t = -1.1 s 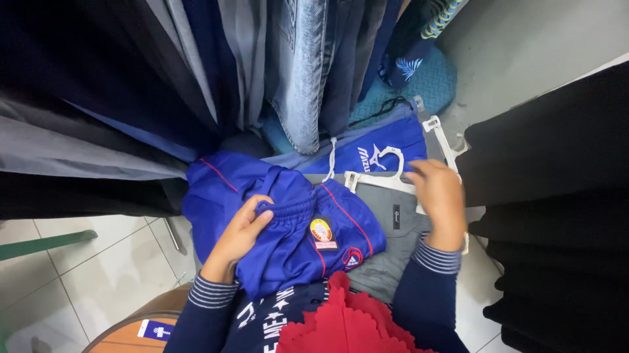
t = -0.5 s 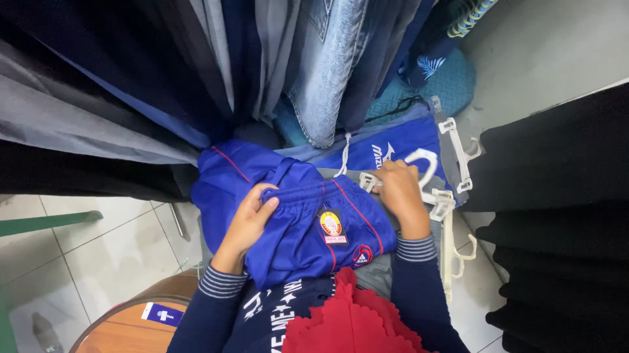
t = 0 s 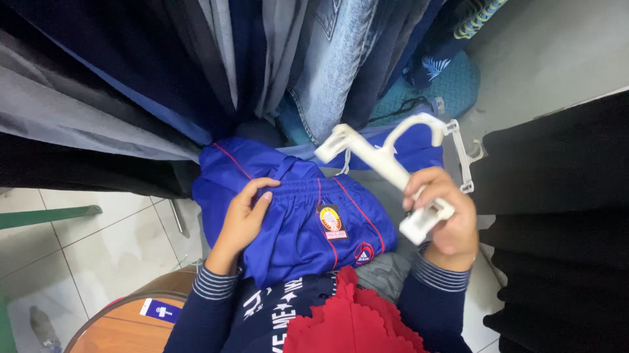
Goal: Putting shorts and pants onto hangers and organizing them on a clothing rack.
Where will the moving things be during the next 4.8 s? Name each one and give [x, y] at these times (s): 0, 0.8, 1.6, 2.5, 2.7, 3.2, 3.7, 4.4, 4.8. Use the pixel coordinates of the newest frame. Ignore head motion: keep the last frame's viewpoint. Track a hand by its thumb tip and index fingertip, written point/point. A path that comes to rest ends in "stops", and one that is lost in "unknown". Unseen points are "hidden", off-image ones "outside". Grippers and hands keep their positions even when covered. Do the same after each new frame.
blue shorts with red piping: [293, 214] [283, 209] [284, 206] [280, 207] [281, 204] [281, 205] [282, 208] [290, 210] [289, 217]
white plastic clip hanger: [385, 167] [332, 198] [369, 187] [369, 199] [364, 202] [359, 200] [354, 203] [337, 230] [306, 162]
left hand: [268, 196]/[276, 183] [302, 212]/[297, 195] [298, 213]/[295, 185] [304, 223]/[308, 211] [309, 223]/[307, 212] [304, 220]/[306, 215] [314, 220]/[309, 201] [286, 222]/[286, 210] [250, 188]/[245, 173]
right hand: [436, 245]/[417, 201] [306, 212]/[307, 198] [343, 197]/[343, 180] [337, 208]/[342, 204] [330, 210]/[336, 206] [326, 209]/[331, 205] [314, 217]/[316, 201] [339, 219]/[343, 201] [353, 213]/[367, 194]

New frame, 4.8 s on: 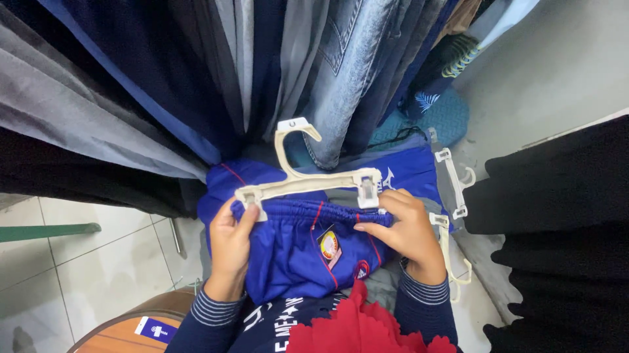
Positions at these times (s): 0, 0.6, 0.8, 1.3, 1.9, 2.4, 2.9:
blue shorts with red piping: [293, 235] [298, 235] [297, 236] [291, 247] [294, 250] [291, 251] [274, 249]
white plastic clip hanger: [309, 182] [318, 198] [315, 194] [288, 209] [282, 220] [278, 229] [268, 237]
left hand: [256, 208]/[251, 194] [268, 219]/[260, 204] [264, 215]/[240, 190] [339, 213]/[343, 191] [322, 216]/[321, 212] [336, 225]/[333, 221] [338, 230]/[336, 225]
right hand: [354, 231]/[366, 213] [380, 213]/[392, 198] [378, 216]/[390, 199] [345, 231]/[351, 212] [357, 228]/[366, 215] [356, 231]/[364, 219] [348, 232]/[355, 218]

